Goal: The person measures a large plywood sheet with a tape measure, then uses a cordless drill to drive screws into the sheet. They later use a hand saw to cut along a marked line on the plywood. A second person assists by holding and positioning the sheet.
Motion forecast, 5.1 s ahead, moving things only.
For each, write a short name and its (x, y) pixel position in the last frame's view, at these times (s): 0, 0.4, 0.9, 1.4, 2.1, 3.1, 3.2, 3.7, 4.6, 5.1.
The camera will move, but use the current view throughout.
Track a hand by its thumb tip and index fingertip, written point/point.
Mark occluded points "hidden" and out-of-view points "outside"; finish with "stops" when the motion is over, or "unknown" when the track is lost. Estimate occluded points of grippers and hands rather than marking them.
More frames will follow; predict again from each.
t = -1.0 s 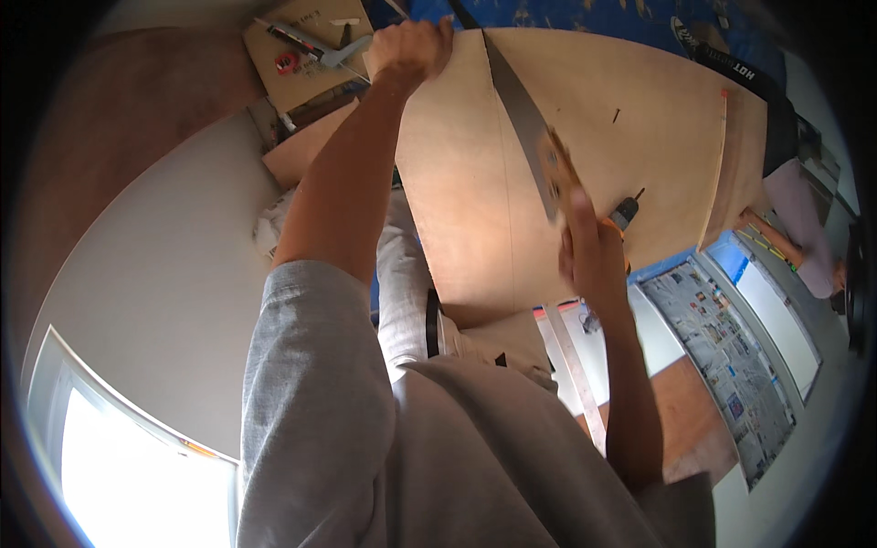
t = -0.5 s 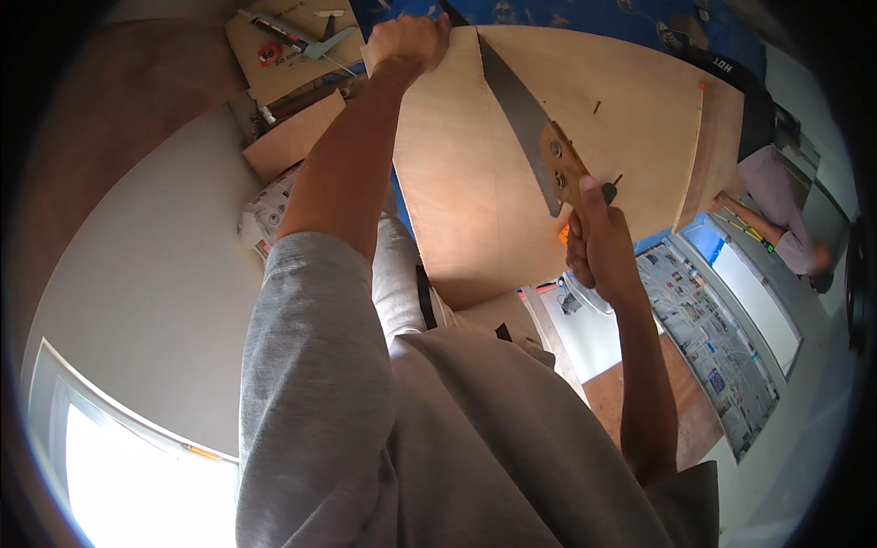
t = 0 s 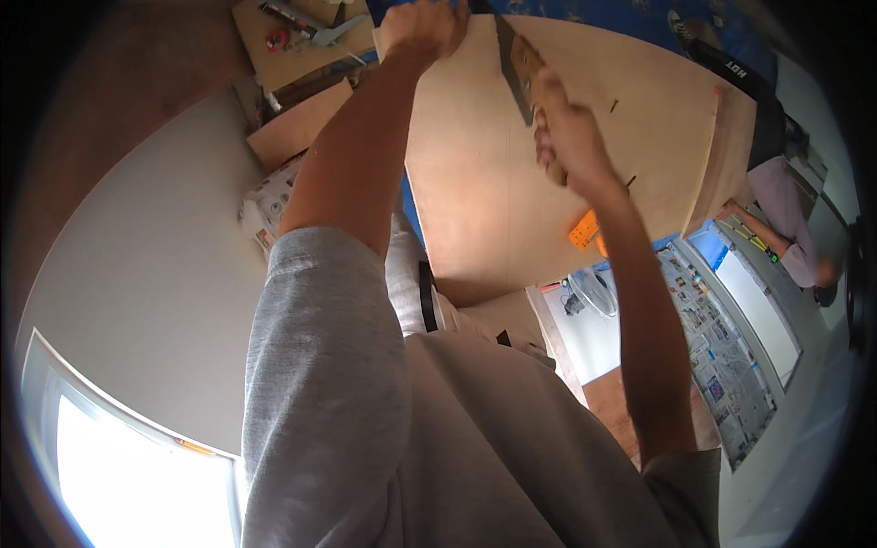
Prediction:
hand saw with wooden handle: (514, 58) (548, 115) (550, 136) (527, 91) (542, 135) (553, 178) (527, 103) (548, 177) (552, 210) (514, 64)
right hand: (552, 75)/(554, 133) (584, 145)/(581, 203) (587, 181)/(583, 237) (568, 136)/(564, 188) (580, 191)/(575, 237) (582, 227)/(572, 276) (560, 141)/(556, 199) (577, 242)/(566, 286) (580, 279)/(566, 318) (537, 111)/(535, 156)

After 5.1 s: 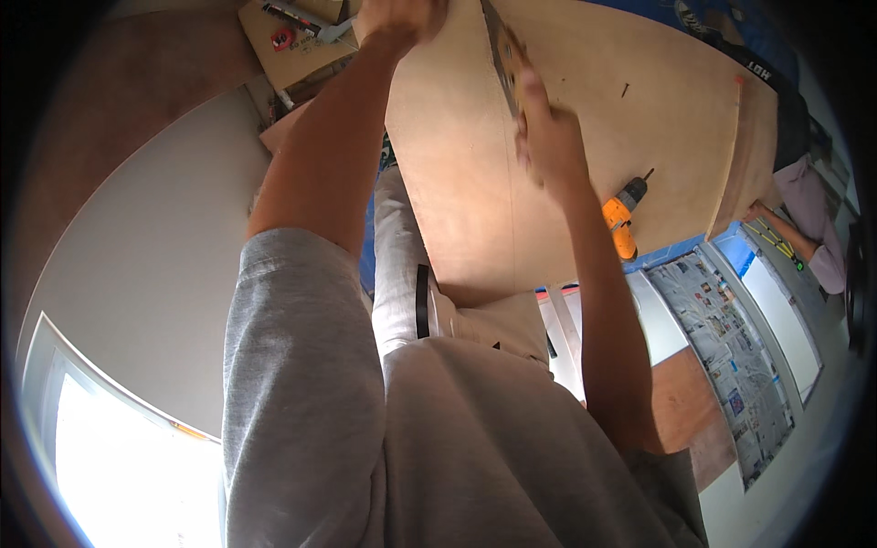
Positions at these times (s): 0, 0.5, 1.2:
hand saw with wooden handle: (500, 44) (510, 70) (512, 88)
right hand: (529, 93)/(532, 143) (545, 125)/(544, 177) (536, 143)/(536, 193)

